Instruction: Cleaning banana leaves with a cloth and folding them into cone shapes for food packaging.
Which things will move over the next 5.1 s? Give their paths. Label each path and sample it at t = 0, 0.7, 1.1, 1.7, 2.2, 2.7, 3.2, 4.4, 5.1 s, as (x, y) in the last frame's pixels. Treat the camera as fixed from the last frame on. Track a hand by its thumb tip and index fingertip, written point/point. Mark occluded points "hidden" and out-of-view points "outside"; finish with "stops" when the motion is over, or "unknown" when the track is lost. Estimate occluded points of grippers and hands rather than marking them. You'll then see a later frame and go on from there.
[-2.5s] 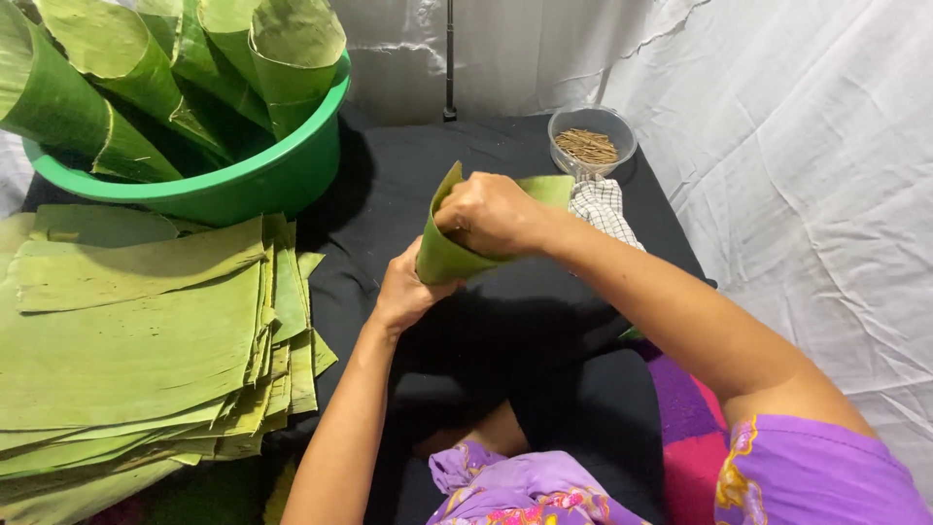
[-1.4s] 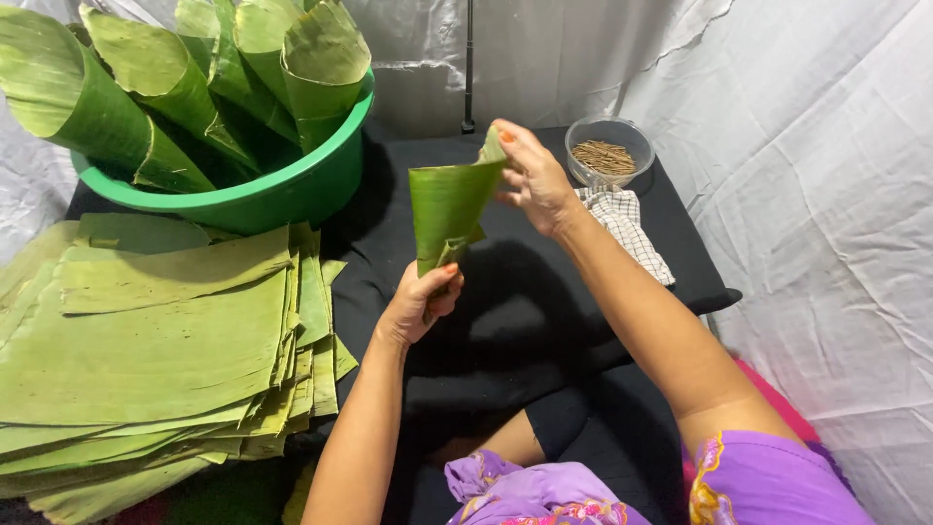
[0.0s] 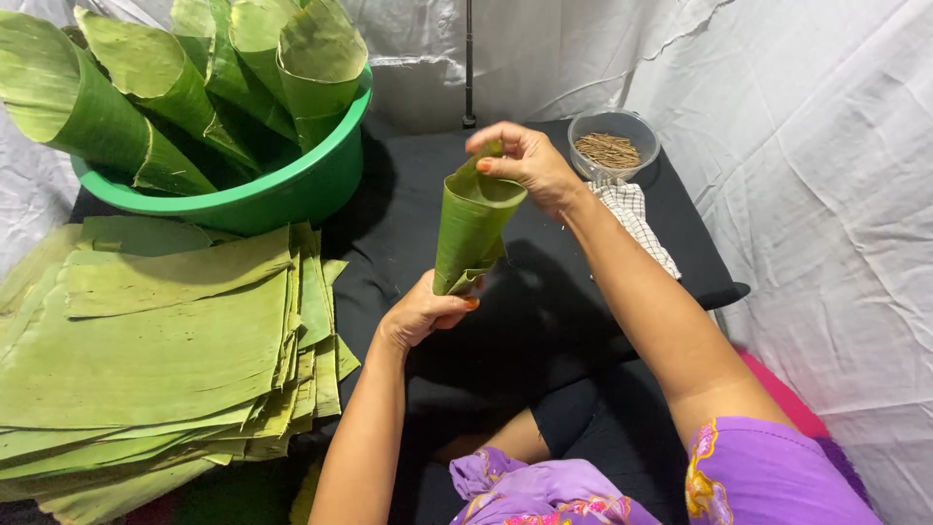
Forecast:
rolled banana leaf cone: (474, 227) (458, 204) (440, 204) (467, 217) (468, 214) (478, 224) (478, 223) (486, 158) (540, 137)
left hand: (481, 302)/(468, 293) (460, 269)/(469, 270) (427, 242)/(455, 266) (456, 252)/(464, 269) (448, 250)/(441, 247) (452, 253)/(453, 256) (450, 247)/(456, 244) (498, 200)/(487, 183) (551, 164)/(537, 154)
right hand: (475, 169)/(471, 144) (506, 136)/(498, 130) (481, 222)/(469, 214) (478, 228)/(481, 215) (474, 236)/(484, 229) (470, 251)/(483, 246) (476, 248)/(481, 236) (503, 195)/(504, 176) (554, 182)/(551, 167)

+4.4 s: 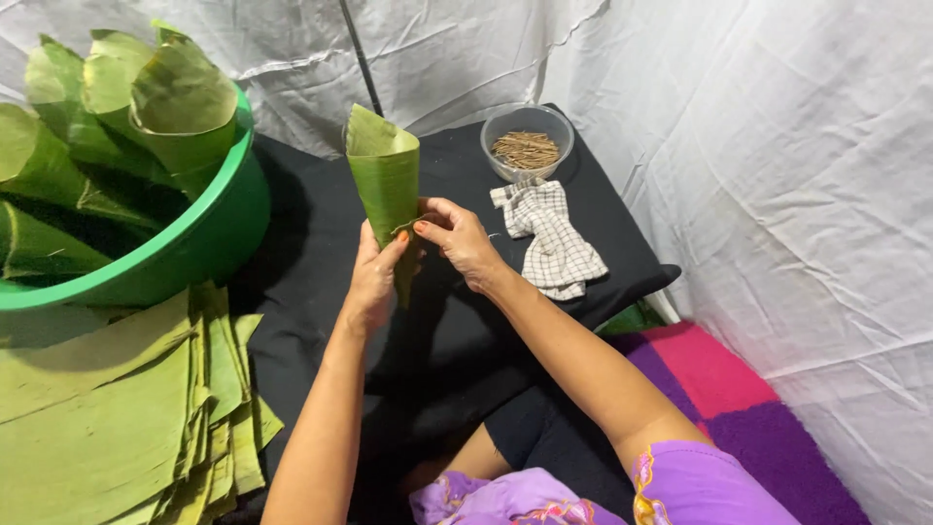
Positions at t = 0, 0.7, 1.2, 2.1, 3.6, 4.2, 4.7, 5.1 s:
rolled banana leaf cone: (386, 190) (448, 156) (463, 134) (457, 135) (454, 132) (455, 125) (466, 122) (469, 132)
left hand: (405, 233)/(394, 214) (461, 183)/(449, 173) (470, 157)/(468, 152) (464, 160)/(466, 155) (453, 161)/(461, 156) (456, 156)/(464, 150) (465, 160)/(474, 145) (460, 164)/(472, 155)
right hand: (410, 227)/(410, 206) (470, 200)/(465, 184) (494, 167)/(483, 153) (511, 169)/(514, 167) (494, 178)/(483, 162) (487, 174)/(489, 177) (482, 177)/(487, 184) (480, 183)/(480, 178)

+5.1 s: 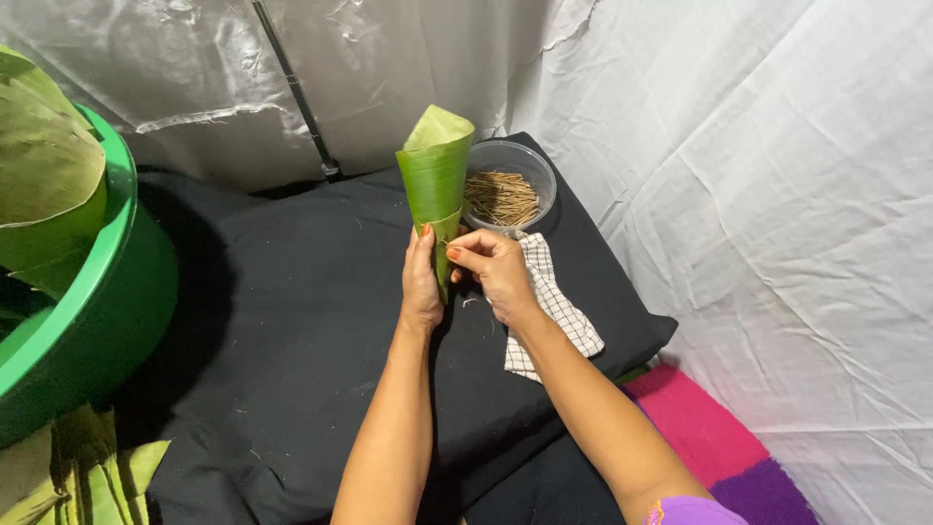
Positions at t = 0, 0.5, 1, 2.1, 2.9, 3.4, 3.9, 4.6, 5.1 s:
rolled banana leaf cone: (436, 187) (443, 180) (448, 181) (462, 186) (470, 207) (481, 252) (440, 283) (375, 294) (345, 308)
left hand: (425, 227)/(439, 211) (435, 232)/(440, 207) (438, 232)/(445, 209) (449, 240)/(457, 214) (426, 252)/(440, 220) (428, 300)/(431, 268) (345, 314)/(339, 289) (235, 343)/(215, 316) (214, 359)/(210, 329)
right hand: (449, 252)/(449, 245) (453, 259)/(459, 257) (450, 252)/(453, 248) (463, 246)/(465, 246) (534, 217)/(482, 209) (516, 230)/(490, 195) (478, 242)/(458, 217) (411, 262)/(402, 234) (364, 274)/(355, 255)

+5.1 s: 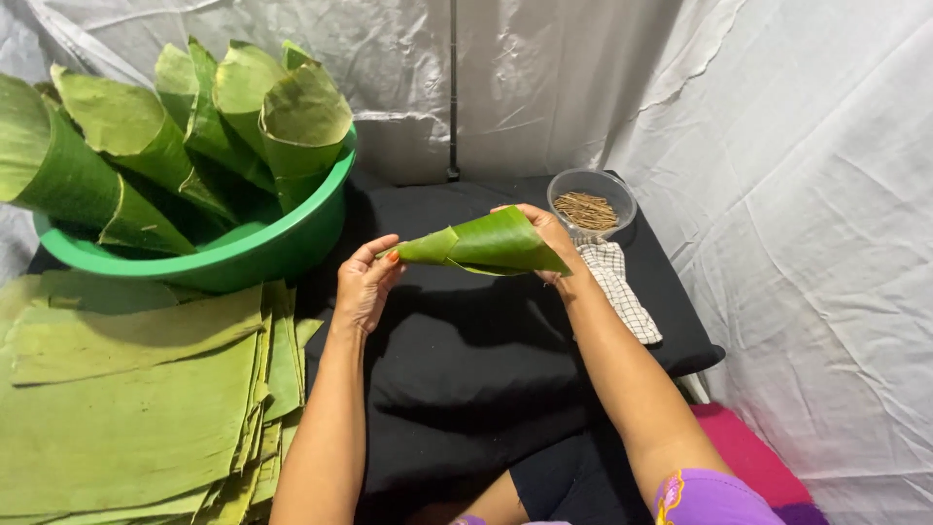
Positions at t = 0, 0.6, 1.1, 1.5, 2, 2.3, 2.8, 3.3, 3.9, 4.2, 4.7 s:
rolled banana leaf cone: (485, 242) (464, 238) (480, 253) (466, 259) (454, 273) (467, 263) (475, 254) (478, 254) (490, 231) (500, 235) (451, 299)
left hand: (398, 255)/(393, 238) (386, 252)/(380, 237) (392, 257)/(392, 245) (394, 265)/(398, 246) (394, 270)/(401, 247) (382, 258)/(382, 238) (378, 252)/(374, 245) (387, 262)/(385, 239) (415, 267)/(409, 243) (428, 289)/(432, 245) (431, 276)/(437, 255)
right hand: (502, 222)/(497, 209) (519, 244)/(510, 225) (526, 225)/(526, 201) (510, 239)/(513, 212) (477, 238)/(478, 209) (517, 244)/(517, 225) (568, 224)/(534, 231) (517, 251)/(531, 231) (562, 230)/(547, 228) (578, 227)/(546, 198) (476, 349)/(460, 242)

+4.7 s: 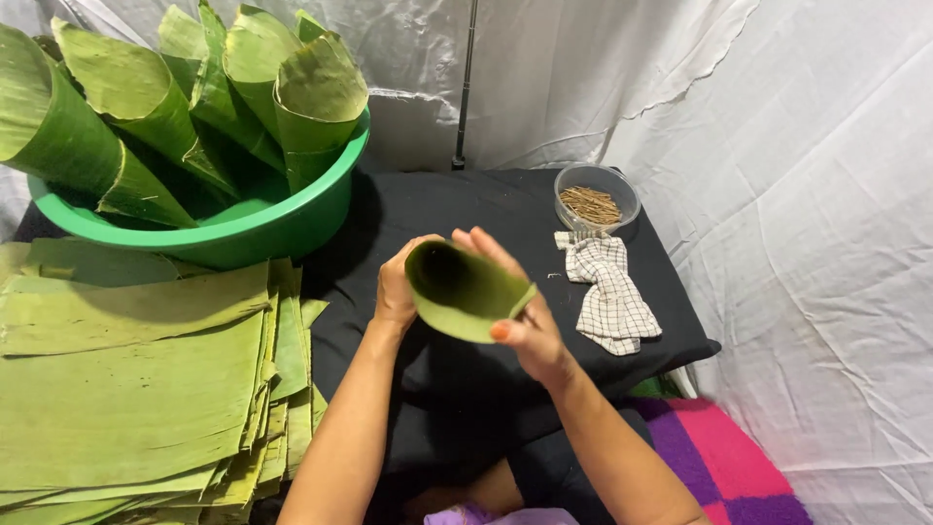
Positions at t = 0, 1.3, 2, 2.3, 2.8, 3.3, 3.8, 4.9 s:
rolled banana leaf cone: (462, 290) (516, 240) (534, 245) (546, 243) (535, 226) (376, 227) (228, 80) (224, 100)
left hand: (438, 266)/(446, 245) (426, 251)/(434, 232) (444, 262)/(442, 245) (448, 262)/(449, 249) (415, 254)/(418, 227) (248, 267)/(237, 253) (187, 192)/(179, 158) (241, 181)/(228, 168)
right hand: (494, 341)/(478, 232) (551, 248)/(560, 217) (621, 225)/(581, 218) (654, 245)/(584, 220) (633, 238)/(611, 199) (486, 205)/(458, 195) (304, 44)/outside (226, 70)/(203, 10)

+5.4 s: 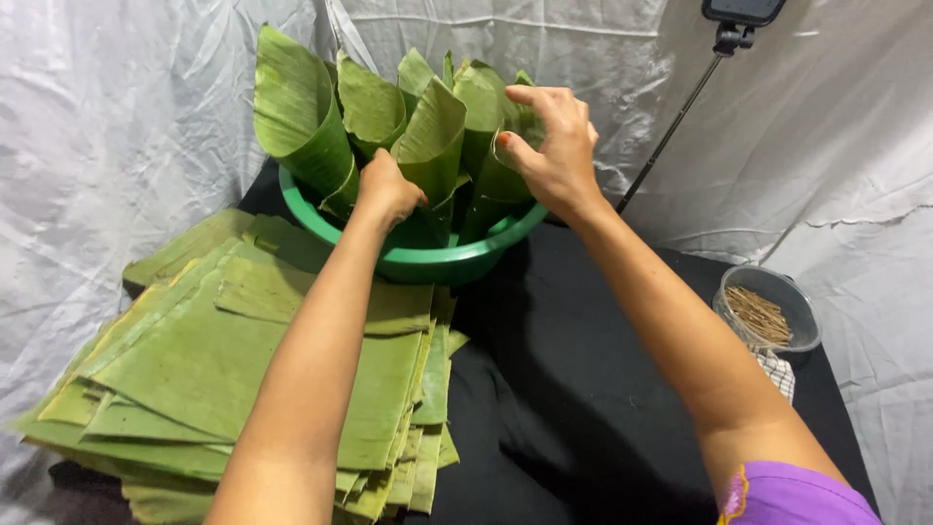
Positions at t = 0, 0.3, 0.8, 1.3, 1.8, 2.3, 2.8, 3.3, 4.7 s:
wide banana leaf sheet: (248, 357) (248, 357) (248, 357) (248, 357) (295, 349) (283, 360) (242, 435) (288, 359) (661, 371)
narrow banana leaf strip: (299, 296) (299, 296) (299, 296) (299, 296) (324, 283) (301, 340) stops
left hand: (421, 199)/(393, 171) (398, 191)/(382, 157) (255, 320)/(256, 307) (205, 353)/(145, 330) (161, 349)/(156, 347) (162, 375)/(149, 353) outside (95, 419)/(90, 378) (539, 380)/(549, 346)
right hand: (502, 140)/(508, 94) (509, 214)/(509, 184) (410, 337)/(396, 318) (402, 376)/(415, 338) (394, 340)/(403, 289) (400, 366)/(404, 320) (392, 431)/(374, 408) (454, 386)/(438, 340) (778, 413)/(772, 376)

